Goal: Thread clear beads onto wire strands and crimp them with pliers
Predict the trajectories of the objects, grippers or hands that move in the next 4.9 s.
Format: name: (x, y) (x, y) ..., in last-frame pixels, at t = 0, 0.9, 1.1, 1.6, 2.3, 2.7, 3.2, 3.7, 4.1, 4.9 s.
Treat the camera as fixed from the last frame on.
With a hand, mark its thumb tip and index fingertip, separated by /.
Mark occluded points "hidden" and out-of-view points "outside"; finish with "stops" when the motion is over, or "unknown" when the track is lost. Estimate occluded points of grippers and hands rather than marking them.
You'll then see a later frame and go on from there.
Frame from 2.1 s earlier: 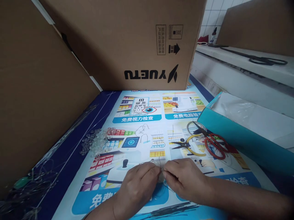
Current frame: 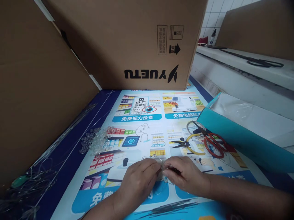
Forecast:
left hand: (156, 170)/(162, 167) (158, 171)/(162, 169) (157, 171)/(162, 169) (158, 171)/(161, 171) (159, 173)/(163, 171) (157, 172)/(157, 176) (152, 169)/(159, 163) (152, 169)/(160, 164) (152, 170)/(161, 166) (156, 171)/(161, 172)
right hand: (166, 173)/(165, 172) (169, 169)/(167, 175) (169, 167)/(167, 173) (168, 165)/(168, 173) (167, 162)/(171, 171) (169, 158)/(172, 168) (170, 158)/(166, 161) (169, 157)/(167, 160) (169, 157)/(164, 156) (169, 158)/(163, 155)

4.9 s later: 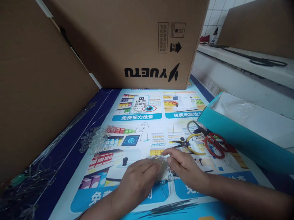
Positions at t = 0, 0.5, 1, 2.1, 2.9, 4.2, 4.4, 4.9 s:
wire strand with clear beads: (164, 175) (164, 175) (164, 176) (162, 177) (162, 176) (160, 173) (158, 170) (152, 162)
left hand: (155, 171)/(161, 172) (156, 172)/(162, 170) (155, 171)/(163, 168) (157, 169)/(160, 168) (157, 169)/(160, 169) (153, 165)/(155, 163) (151, 162)/(152, 163) (150, 156)/(148, 156)
right hand: (169, 158)/(163, 155) (169, 158)/(164, 154) (168, 164)/(163, 157) (167, 173)/(161, 159) (168, 171)/(163, 157) (164, 170)/(159, 158) (160, 167)/(156, 158) (155, 164)/(157, 162)

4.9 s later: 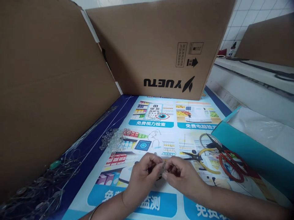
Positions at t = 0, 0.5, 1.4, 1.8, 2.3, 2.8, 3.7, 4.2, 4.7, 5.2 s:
wire strand with clear beads: (163, 171) (164, 171) (166, 172) (167, 171) (167, 172) (168, 175) (164, 176) (164, 178) (163, 180) (164, 181)
left hand: (161, 164)/(159, 164) (161, 164)/(161, 163) (164, 162)/(162, 169) (165, 162)/(162, 170) (166, 164)/(162, 171) (161, 169)/(165, 175) (162, 165)/(164, 167) (158, 160)/(160, 162) (158, 158)/(163, 159) (160, 156)/(164, 149)
right hand: (166, 174)/(167, 172) (168, 170)/(169, 171) (169, 165)/(169, 169) (170, 165)/(171, 169) (172, 165)/(171, 166) (172, 164)/(170, 165) (169, 169)/(171, 165) (171, 170)/(167, 161) (172, 164)/(167, 159) (169, 159)/(165, 158)

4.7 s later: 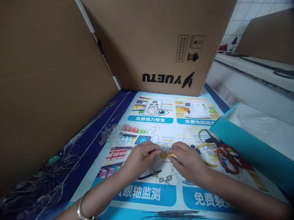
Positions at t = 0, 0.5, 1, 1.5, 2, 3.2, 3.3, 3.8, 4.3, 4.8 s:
wire strand with clear beads: (163, 172) (164, 173) (165, 172) (166, 173) (166, 174) (167, 178) stops
left hand: (158, 152)/(163, 153) (161, 151)/(164, 144) (158, 157)/(162, 152) (159, 158)/(163, 151) (164, 152)/(167, 147) (164, 157)/(165, 160) (164, 156)/(165, 159) (167, 156)/(166, 162) stops
right hand: (172, 157)/(167, 153) (169, 153)/(165, 152) (173, 152)/(172, 156) (175, 154)/(172, 156) (174, 177)/(173, 162) (179, 174)/(173, 163) stops

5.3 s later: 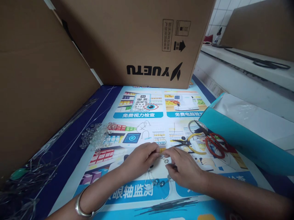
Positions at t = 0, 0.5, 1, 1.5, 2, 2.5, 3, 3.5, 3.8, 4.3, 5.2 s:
wire strand with clear beads: (160, 173) (160, 173) (160, 173) (159, 172) (159, 171) (158, 169) (159, 167) (157, 166) (157, 168) stops
yellow-handled pliers: (188, 143) (188, 143) (188, 143) (188, 143) (188, 143) (188, 143) (188, 143) (190, 146) (190, 148) (197, 141) (178, 155)
left hand: (157, 153)/(157, 157) (157, 155)/(160, 158) (157, 152)/(157, 157) (158, 150)/(157, 155) (157, 148)/(156, 153) (156, 148)/(156, 153) (152, 148)/(153, 152) (149, 148)/(151, 151) (150, 148)/(151, 152) (150, 148)/(151, 151) (151, 151)/(152, 154)
right hand: (171, 166)/(163, 155) (171, 166)/(162, 156) (171, 166)/(163, 157) (169, 164)/(161, 154) (170, 163)/(161, 154) (179, 153)/(176, 143) (192, 146)/(187, 140) (184, 148)/(181, 146) (189, 149)/(178, 141) (193, 145)/(182, 138) (172, 160)/(180, 155)

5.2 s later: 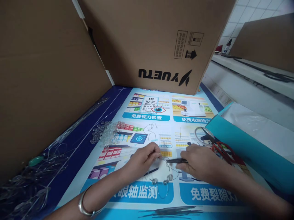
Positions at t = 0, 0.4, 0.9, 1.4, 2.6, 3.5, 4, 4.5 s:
wire strand with clear beads: (162, 173) (162, 176) (162, 178) (161, 179) (160, 176) (158, 166) (159, 167) (161, 167)
yellow-handled pliers: (186, 161) (182, 161) (181, 160) (179, 161) (179, 156) (175, 172) stops
left hand: (158, 153)/(159, 157) (159, 154)/(158, 159) (158, 156)/(158, 160) (158, 157)/(159, 160) (159, 155)/(158, 159) (156, 146)/(152, 149) (157, 148)/(154, 151) (157, 149)/(156, 153)
right hand: (178, 164)/(185, 161) (176, 168)/(184, 162) (175, 166)/(184, 159) (173, 168)/(184, 160) (175, 163)/(182, 156) (175, 157)/(173, 179) stops

